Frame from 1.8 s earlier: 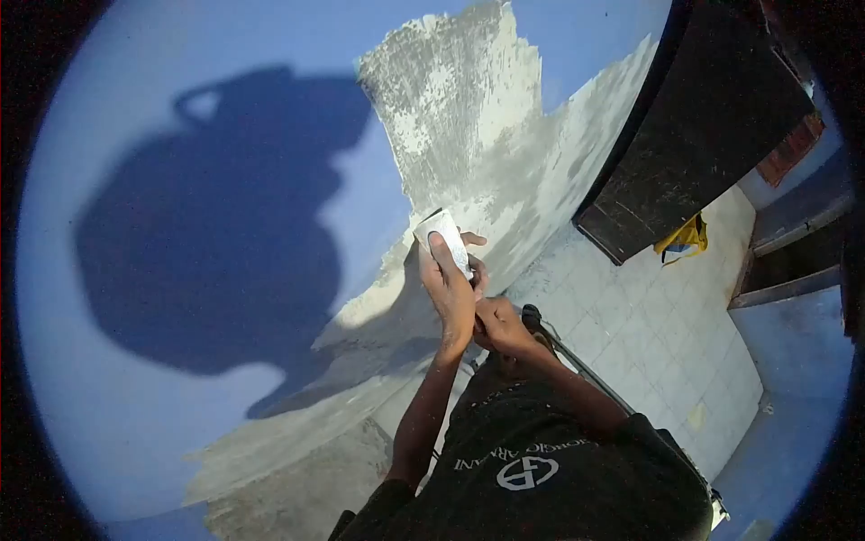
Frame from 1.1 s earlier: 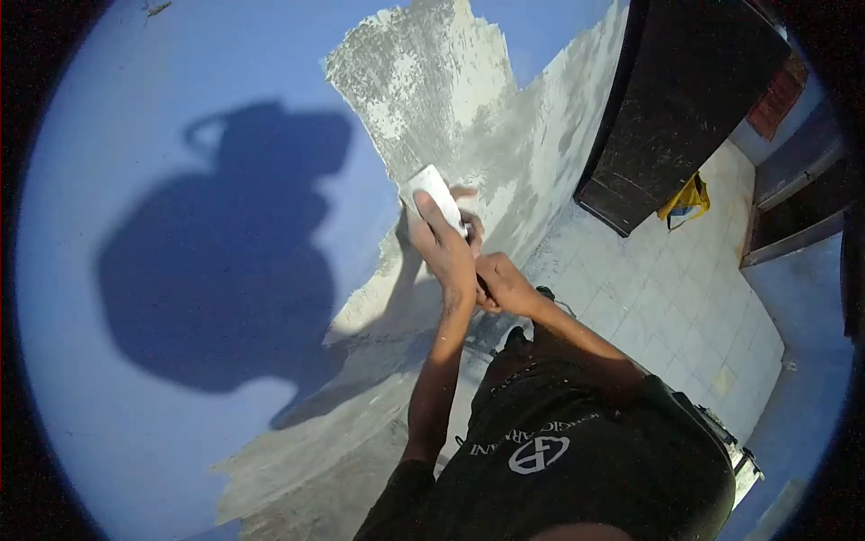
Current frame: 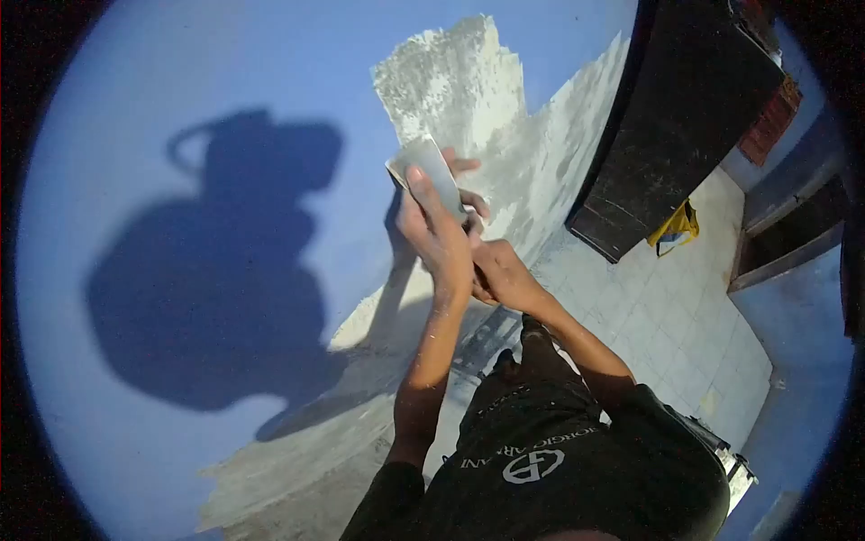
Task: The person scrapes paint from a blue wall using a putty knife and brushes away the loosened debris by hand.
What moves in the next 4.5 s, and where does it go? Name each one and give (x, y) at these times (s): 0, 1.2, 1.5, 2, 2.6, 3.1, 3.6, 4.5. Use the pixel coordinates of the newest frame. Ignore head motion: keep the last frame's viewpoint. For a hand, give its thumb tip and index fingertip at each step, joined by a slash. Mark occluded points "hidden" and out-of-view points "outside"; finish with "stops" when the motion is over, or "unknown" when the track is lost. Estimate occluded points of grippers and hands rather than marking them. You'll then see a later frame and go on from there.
metal putty knife with black handle: (454, 216) (467, 227) (469, 230) (467, 223) (479, 240) (467, 220) (467, 226) (471, 238)
left hand: (415, 170)/(452, 163) (426, 197)/(464, 191) (426, 198)/(465, 193) (429, 193)/(467, 189) (439, 202)/(472, 198) (425, 184)/(466, 178) (426, 190)/(466, 186) (430, 208)/(466, 202)
right hand: (474, 247)/(479, 288) (484, 258)/(493, 296) (484, 257)/(494, 297) (480, 250)/(489, 290) (491, 263)/(502, 300) (485, 243)/(495, 289) (483, 255)/(491, 293) (487, 270)/(497, 303)

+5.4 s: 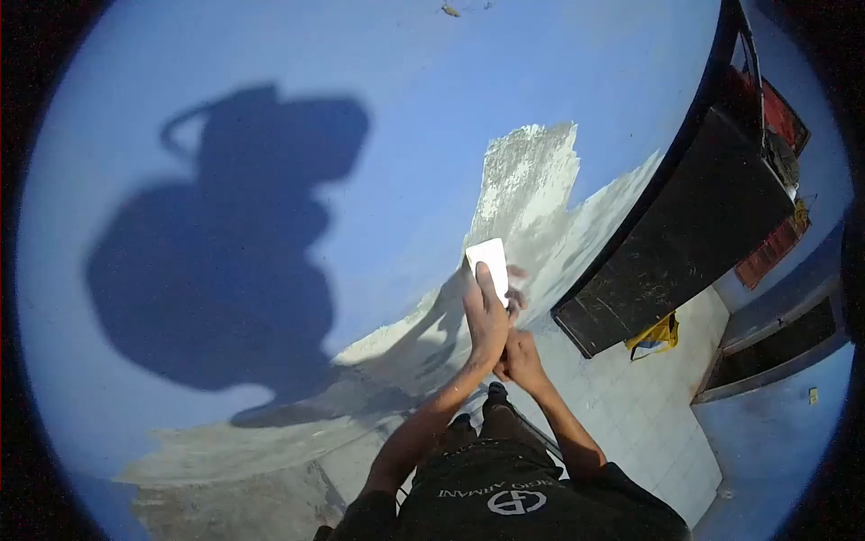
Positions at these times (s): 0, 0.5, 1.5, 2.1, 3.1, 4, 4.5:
metal putty knife with black handle: (501, 295) (507, 293) (506, 269) (518, 261) (522, 247) (530, 245) (542, 209)
left hand: (484, 262)/(506, 264) (487, 258)/(508, 258) (496, 224)/(515, 234) (498, 226)/(521, 232) (493, 208)/(519, 209) (501, 191)/(528, 199) (516, 143)/(541, 156)
right hand: (507, 325)/(500, 359) (511, 319)/(504, 356) (500, 306)/(493, 331) (524, 298)/(516, 331) (529, 285)/(520, 328) (535, 276)/(531, 320) (540, 242)/(535, 297)

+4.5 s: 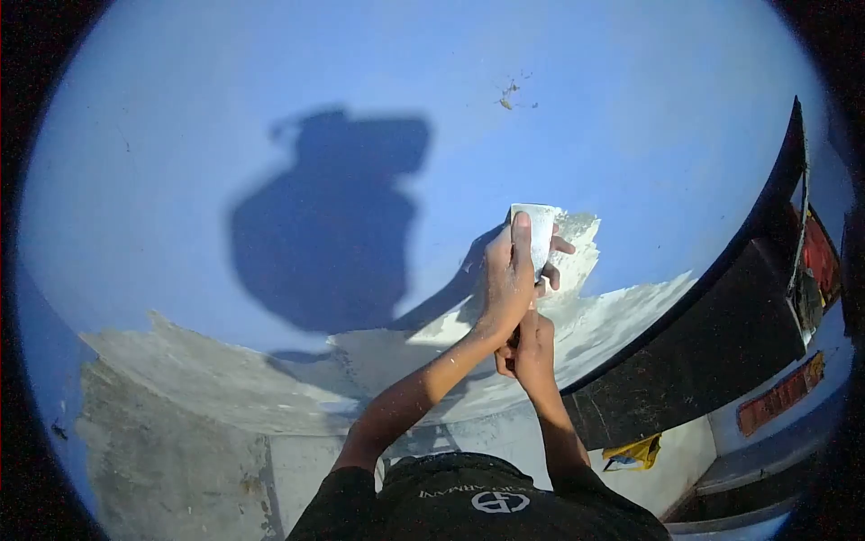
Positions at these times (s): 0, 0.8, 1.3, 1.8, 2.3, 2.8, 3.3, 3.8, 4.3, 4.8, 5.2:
metal putty knife with black handle: (537, 273) (491, 418) (451, 391) (374, 436) (397, 437) (458, 388) (471, 363) (471, 360) (470, 359) (482, 348) (478, 350)
left hand: (527, 213)/(551, 233) (347, 499)/(344, 500) (417, 362)/(456, 350) (337, 404)/(354, 408) (366, 408)/(383, 408) (444, 353)/(461, 356) (465, 331)/(476, 341) (460, 320)/(477, 332) (463, 327)/(478, 343) (475, 309)/(489, 333) (473, 307)/(488, 330)
right hand: (528, 301)/(510, 345) (503, 429)/(515, 427) (460, 414)/(457, 416) (489, 438)/(472, 457) (452, 451)/(450, 450) (463, 416)/(452, 417) (469, 383)/(462, 399) (465, 383)/(457, 400) (464, 386)/(452, 402) (473, 372)/(458, 387) (470, 373)/(455, 393)

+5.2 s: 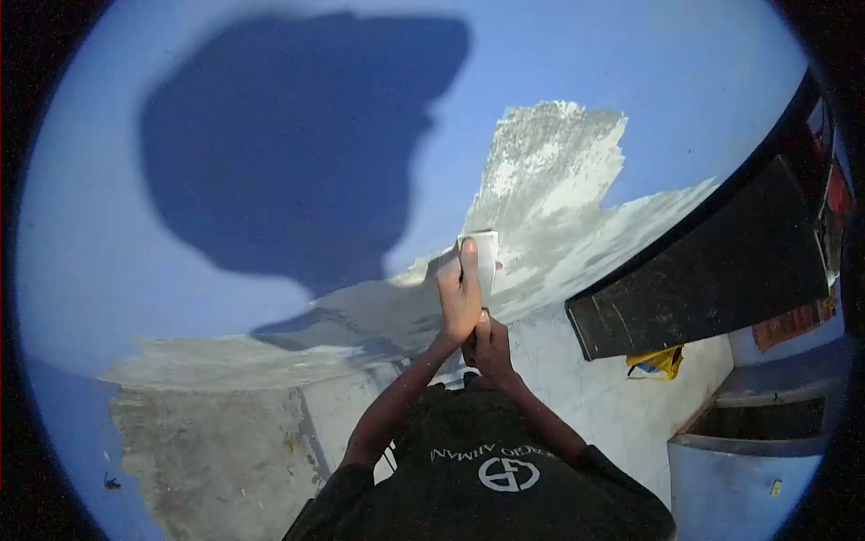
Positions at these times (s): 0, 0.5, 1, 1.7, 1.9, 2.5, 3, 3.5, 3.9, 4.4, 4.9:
left hand: (471, 241)/(495, 264) (470, 252)/(481, 284) (474, 245)/(483, 280) (470, 244)/(489, 260) (475, 236)/(494, 255) (476, 246)/(473, 283) (478, 224)/(476, 265) (478, 235)/(474, 267) (480, 224)/(475, 259) (482, 221)/(475, 262) (489, 245)/(508, 261)
right hand: (480, 315)/(466, 338) (478, 320)/(470, 335) (488, 313)/(476, 344) (484, 309)/(473, 338) (483, 318)/(473, 334) (489, 319)/(478, 346) (489, 310)/(475, 345) (487, 311)/(476, 337) (467, 324)/(471, 316) (495, 307)/(486, 344) (497, 308)/(484, 329)

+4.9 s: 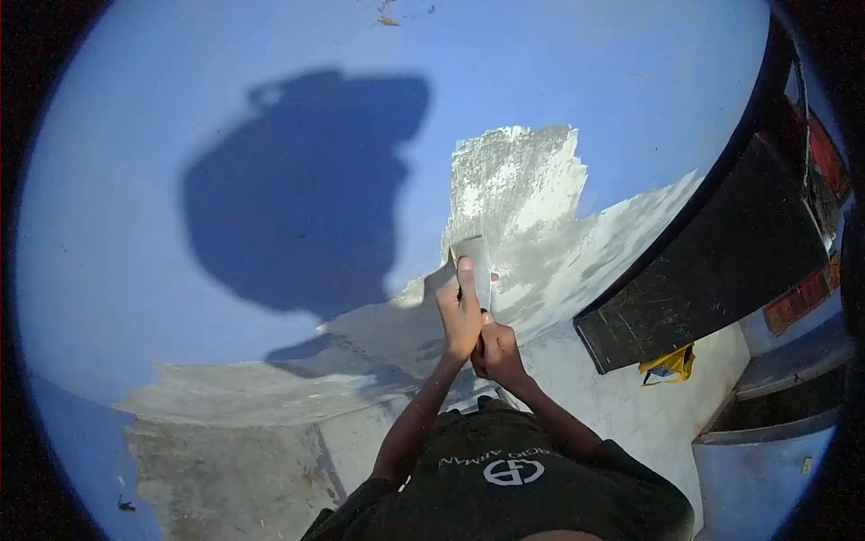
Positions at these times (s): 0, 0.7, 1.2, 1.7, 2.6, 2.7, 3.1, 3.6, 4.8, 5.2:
metal putty knife with black handle: (482, 293) (489, 271) (495, 265) (496, 246) (492, 266) (486, 315) (462, 338) (473, 318) (470, 327) (465, 322)
left hand: (466, 261)/(488, 275) (466, 229)/(495, 253) (465, 225)/(494, 243) (463, 186)/(494, 219) (481, 230)/(482, 245) (460, 333)/(461, 321) (340, 405)/(339, 392) (455, 281)/(471, 288) (454, 291)/(472, 307) (451, 287)/(470, 300)
right hand: (484, 319)/(475, 341) (491, 296)/(480, 333) (499, 289)/(491, 334) (501, 269)/(491, 317) (487, 292)/(484, 326) (488, 335)/(499, 349) (473, 372)/(480, 368) (471, 342)/(466, 356) (469, 347)/(463, 354) (470, 355)/(462, 351)

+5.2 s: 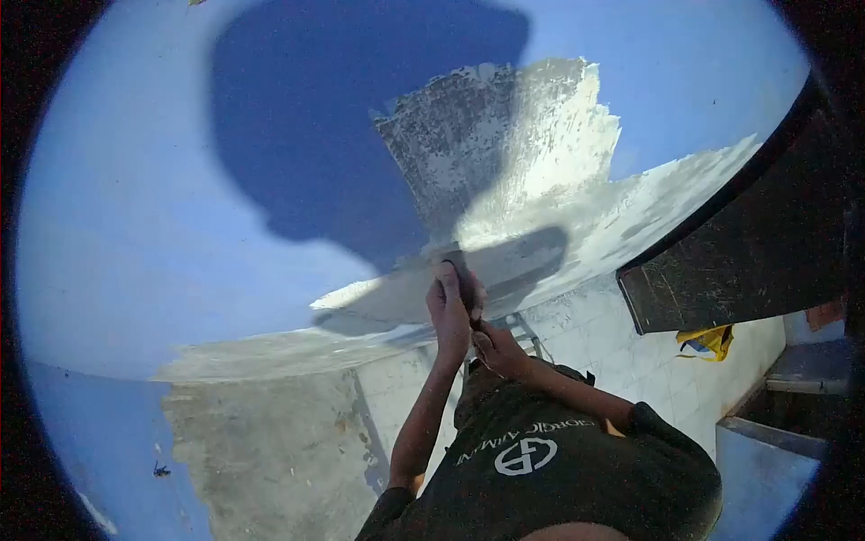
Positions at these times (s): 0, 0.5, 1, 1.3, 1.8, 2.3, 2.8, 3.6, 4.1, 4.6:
metal putty knife with black handle: (469, 299) (478, 291) (476, 275) (475, 269) (482, 283) (477, 273) (479, 281) (475, 272) (473, 279) (472, 291)
left hand: (446, 265)/(472, 278) (455, 257)/(482, 263) (439, 242)/(473, 249) (434, 241)/(467, 244) (447, 257)/(481, 264) (434, 244)/(473, 253) (437, 251)/(478, 260) (427, 233)/(471, 247) (438, 252)/(474, 261) (440, 261)/(477, 267)
right hand: (476, 333)/(471, 325) (472, 319)/(466, 320) (464, 316)/(461, 312) (468, 314)/(472, 313) (483, 319)/(476, 322) (479, 318)/(470, 328) (473, 324)/(474, 312) (469, 314)/(465, 318) (474, 313)/(468, 325) (474, 320)/(469, 340)

